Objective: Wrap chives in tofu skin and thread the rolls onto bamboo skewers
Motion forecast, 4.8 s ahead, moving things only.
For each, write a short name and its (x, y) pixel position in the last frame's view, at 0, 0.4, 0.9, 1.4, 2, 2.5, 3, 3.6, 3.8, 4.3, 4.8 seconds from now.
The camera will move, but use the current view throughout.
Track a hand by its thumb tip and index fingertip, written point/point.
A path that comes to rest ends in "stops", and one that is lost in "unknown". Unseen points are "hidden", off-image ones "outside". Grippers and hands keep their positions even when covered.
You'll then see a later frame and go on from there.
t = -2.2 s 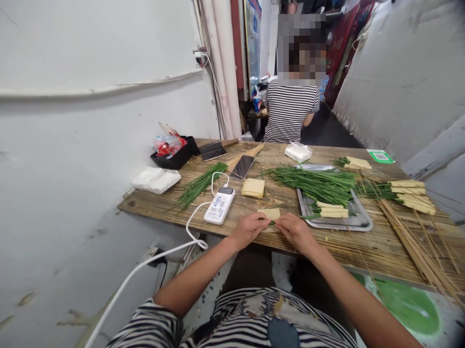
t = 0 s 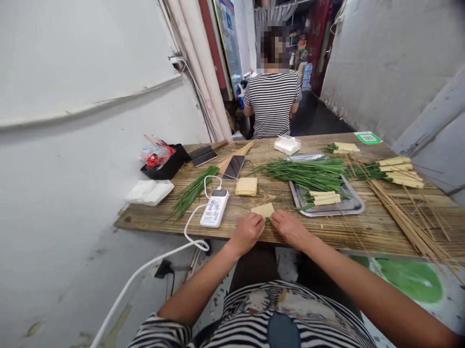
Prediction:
left hand: (267, 227)/(267, 224) (263, 227)/(266, 224) (261, 228)/(264, 226) (258, 233)/(263, 229) (258, 229)/(262, 227) (258, 231)/(266, 225) (259, 229)/(266, 226) (257, 229)/(265, 225) (262, 233)/(266, 226) (262, 228)/(265, 228) (260, 227)/(265, 225)
right hand: (273, 225)/(273, 225) (271, 227)/(271, 227) (266, 225)/(271, 234) (266, 223)/(269, 232) (267, 225)/(269, 230) (270, 223)/(272, 230) (270, 224)/(270, 228) (264, 225)/(269, 231) (264, 225)/(268, 230) (265, 225)/(265, 226) (267, 222)/(269, 227)

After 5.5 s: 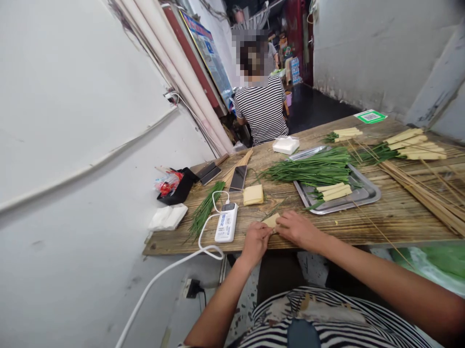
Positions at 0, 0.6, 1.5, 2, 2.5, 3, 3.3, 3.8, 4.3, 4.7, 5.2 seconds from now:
left hand: (273, 231)/(276, 234) (268, 231)/(273, 227) (272, 229)/(275, 232) (271, 227)/(275, 231) (272, 232)/(275, 228) (272, 229)/(275, 229) (272, 229)/(274, 228) (271, 228)/(272, 225) (269, 223)/(271, 230) (268, 226)/(269, 219) (268, 220)/(269, 225)
right hand: (278, 230)/(278, 231) (275, 231)/(280, 233) (275, 227)/(279, 229) (276, 227)/(279, 230) (274, 223)/(279, 228) (276, 228)/(276, 228) (274, 225)/(277, 228) (277, 219)/(276, 223) (276, 225)/(274, 225) (271, 221)/(275, 225) (272, 218)/(274, 221)

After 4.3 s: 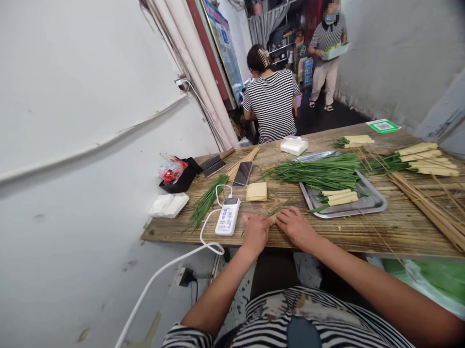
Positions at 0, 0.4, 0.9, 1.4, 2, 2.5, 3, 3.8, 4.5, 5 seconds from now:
skewer of tofu chive rolls: (341, 197) (341, 197) (341, 197) (341, 197) (341, 197) (344, 200) (286, 227) (277, 227) stops
left hand: (271, 221)/(273, 229) (270, 224)/(272, 218) (271, 218)/(271, 223) (271, 220)/(273, 218) (271, 216)/(272, 216) (271, 215)/(275, 213) (273, 213)/(274, 218) stops
right hand: (278, 224)/(276, 224) (274, 220)/(277, 224) (275, 217)/(276, 220) (273, 215)/(277, 218) (358, 222)/(358, 210) (381, 233)/(368, 215) (327, 258)/(313, 238) (301, 252)/(291, 240) (300, 250)/(291, 239) (299, 247)/(290, 237)

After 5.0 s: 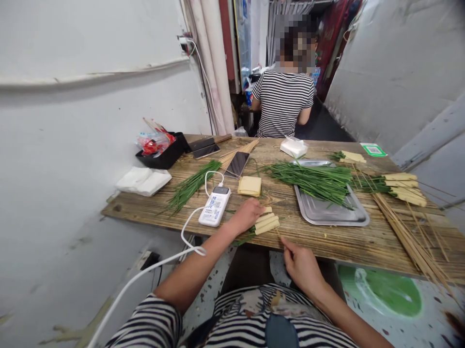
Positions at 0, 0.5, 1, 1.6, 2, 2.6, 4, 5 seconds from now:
skewer of tofu chive rolls: (266, 223) (267, 226) (266, 225) (267, 224) (266, 225) (266, 222) (265, 219) (275, 214)
left hand: (267, 211)/(265, 216) (265, 212)/(265, 214) (266, 212)/(265, 215) (265, 211)/(264, 215) (266, 211)/(265, 215) (266, 212)/(265, 216) (266, 226)/(264, 209) (273, 224)/(270, 215)
right hand: (287, 249)/(278, 238) (289, 255)/(279, 240) (287, 252)/(277, 238) (287, 252)/(278, 238) (288, 251)/(278, 239) (287, 247)/(277, 237) (281, 238)/(277, 228) (419, 241)/(418, 250)

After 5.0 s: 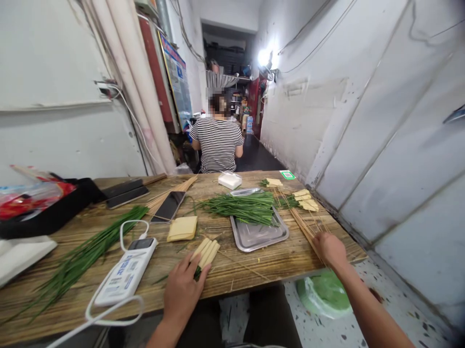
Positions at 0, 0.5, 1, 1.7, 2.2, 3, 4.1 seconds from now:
bamboo skewer: hidden (314, 243) (285, 255) (231, 278) (231, 277) stops
right hand: (317, 239)/(319, 246) (331, 252)/(325, 249) unknown

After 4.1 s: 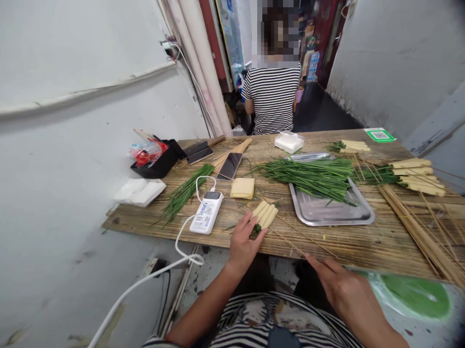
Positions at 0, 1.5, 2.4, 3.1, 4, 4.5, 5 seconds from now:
bamboo skewer: (292, 245) (292, 243) (292, 241) (289, 239) (283, 235) (281, 233) (279, 233)
right hand: (324, 272)/(306, 256) (323, 264)/(306, 251) (320, 259)/(304, 247) (318, 257)/(300, 244) (310, 250)/(292, 241) (308, 249)/(291, 239) (304, 249)/(287, 238)

